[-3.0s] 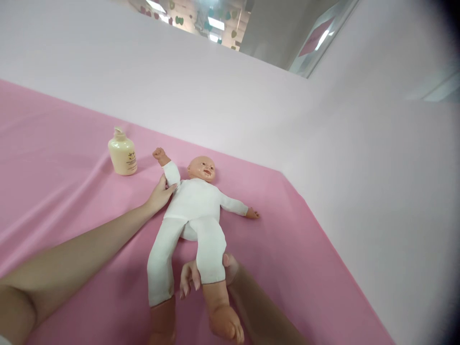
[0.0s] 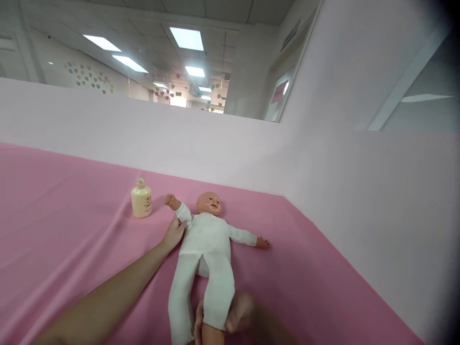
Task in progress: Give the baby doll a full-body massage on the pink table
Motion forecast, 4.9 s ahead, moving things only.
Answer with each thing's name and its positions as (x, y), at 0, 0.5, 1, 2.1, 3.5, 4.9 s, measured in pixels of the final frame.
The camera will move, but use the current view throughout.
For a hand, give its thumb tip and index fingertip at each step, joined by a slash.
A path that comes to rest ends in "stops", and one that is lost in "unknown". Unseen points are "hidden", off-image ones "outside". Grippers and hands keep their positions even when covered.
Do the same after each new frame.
left hand: (187, 220)/(188, 213) (190, 225)/(197, 218) (189, 226)/(196, 218) (190, 225)/(195, 220) (188, 222)/(191, 216) (189, 223)/(191, 222)

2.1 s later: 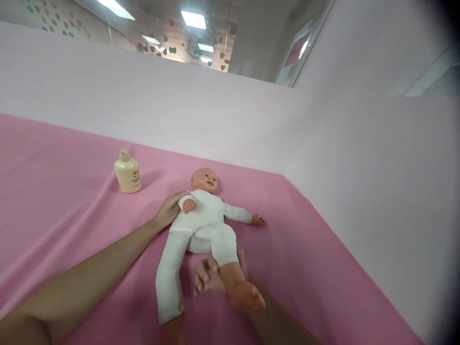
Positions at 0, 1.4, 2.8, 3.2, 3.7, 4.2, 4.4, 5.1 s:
right hand: (232, 237)/(211, 264) (225, 260)/(199, 289) (227, 264)/(195, 293) (222, 313)/(189, 321) (234, 318)/(200, 306) (228, 230)/(210, 243) (227, 249)/(204, 258) (227, 291)/(197, 308)

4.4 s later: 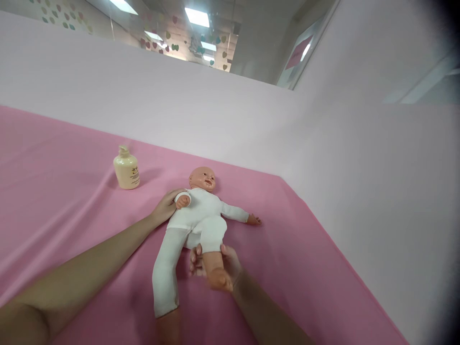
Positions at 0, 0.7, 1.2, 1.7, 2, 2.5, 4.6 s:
left hand: (185, 201)/(187, 193) (180, 193)/(182, 193) (181, 200)/(188, 194) (181, 198)/(184, 195) (178, 197)/(184, 195) (183, 200)/(189, 195) (183, 193)/(186, 194)
right hand: (222, 246)/(200, 254) (221, 285)/(191, 301) (222, 230)/(204, 248) (218, 252)/(194, 267) (213, 268)/(189, 286) (234, 241)/(217, 273) (229, 262)/(204, 268)

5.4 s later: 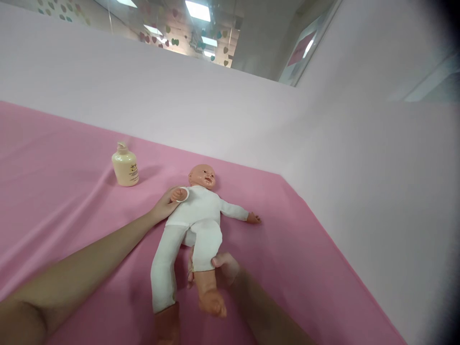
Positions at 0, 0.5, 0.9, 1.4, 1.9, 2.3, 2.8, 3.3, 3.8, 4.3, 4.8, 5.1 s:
left hand: (185, 197)/(187, 191) (183, 194)/(183, 196) (184, 195)/(186, 196) (182, 201)/(189, 193) (185, 196)/(186, 195) (181, 190)/(183, 191) (180, 202)/(191, 193) (182, 194)/(183, 196) (179, 192)/(177, 190) (184, 201)/(189, 192) (183, 196)/(183, 195) (182, 193)/(183, 192)
right hand: (214, 259)/(194, 260) (216, 289)/(189, 285) (226, 282)/(196, 285) (217, 243)/(200, 257) (214, 289)/(192, 289) (209, 295)/(189, 301) (218, 236)/(205, 260) (212, 267)/(191, 284) (227, 307)/(193, 302) (216, 238)/(198, 239) (220, 248)/(197, 248) (206, 273)/(188, 266)

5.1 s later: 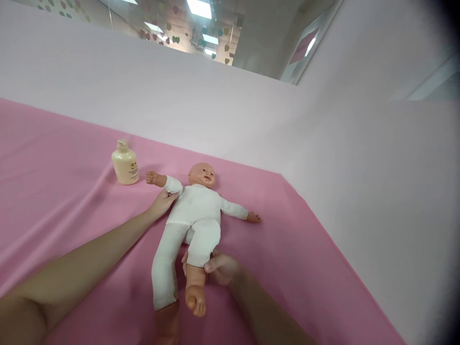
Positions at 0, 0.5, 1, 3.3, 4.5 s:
left hand: (182, 191)/(182, 190) (185, 199)/(187, 192) (183, 193)/(182, 192) (174, 184)/(174, 190) (170, 198)/(168, 201)
right hand: (204, 270)/(187, 264) (220, 233)/(202, 243) (220, 244)/(198, 253) (205, 280)/(178, 283) (206, 258)/(196, 252)

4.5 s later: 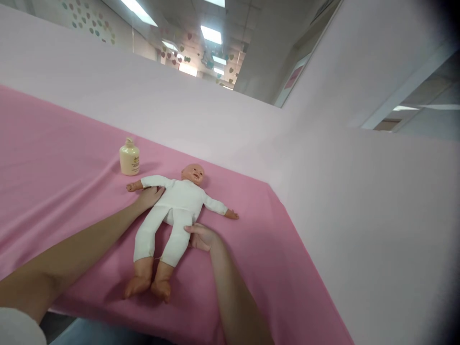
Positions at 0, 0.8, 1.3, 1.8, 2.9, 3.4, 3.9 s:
right hand: (184, 228)/(178, 227) (186, 228)/(182, 227) (208, 203)/(204, 201) (217, 195)/(213, 193) (214, 193)/(215, 191) (219, 192)/(218, 191) (199, 202)/(196, 193)

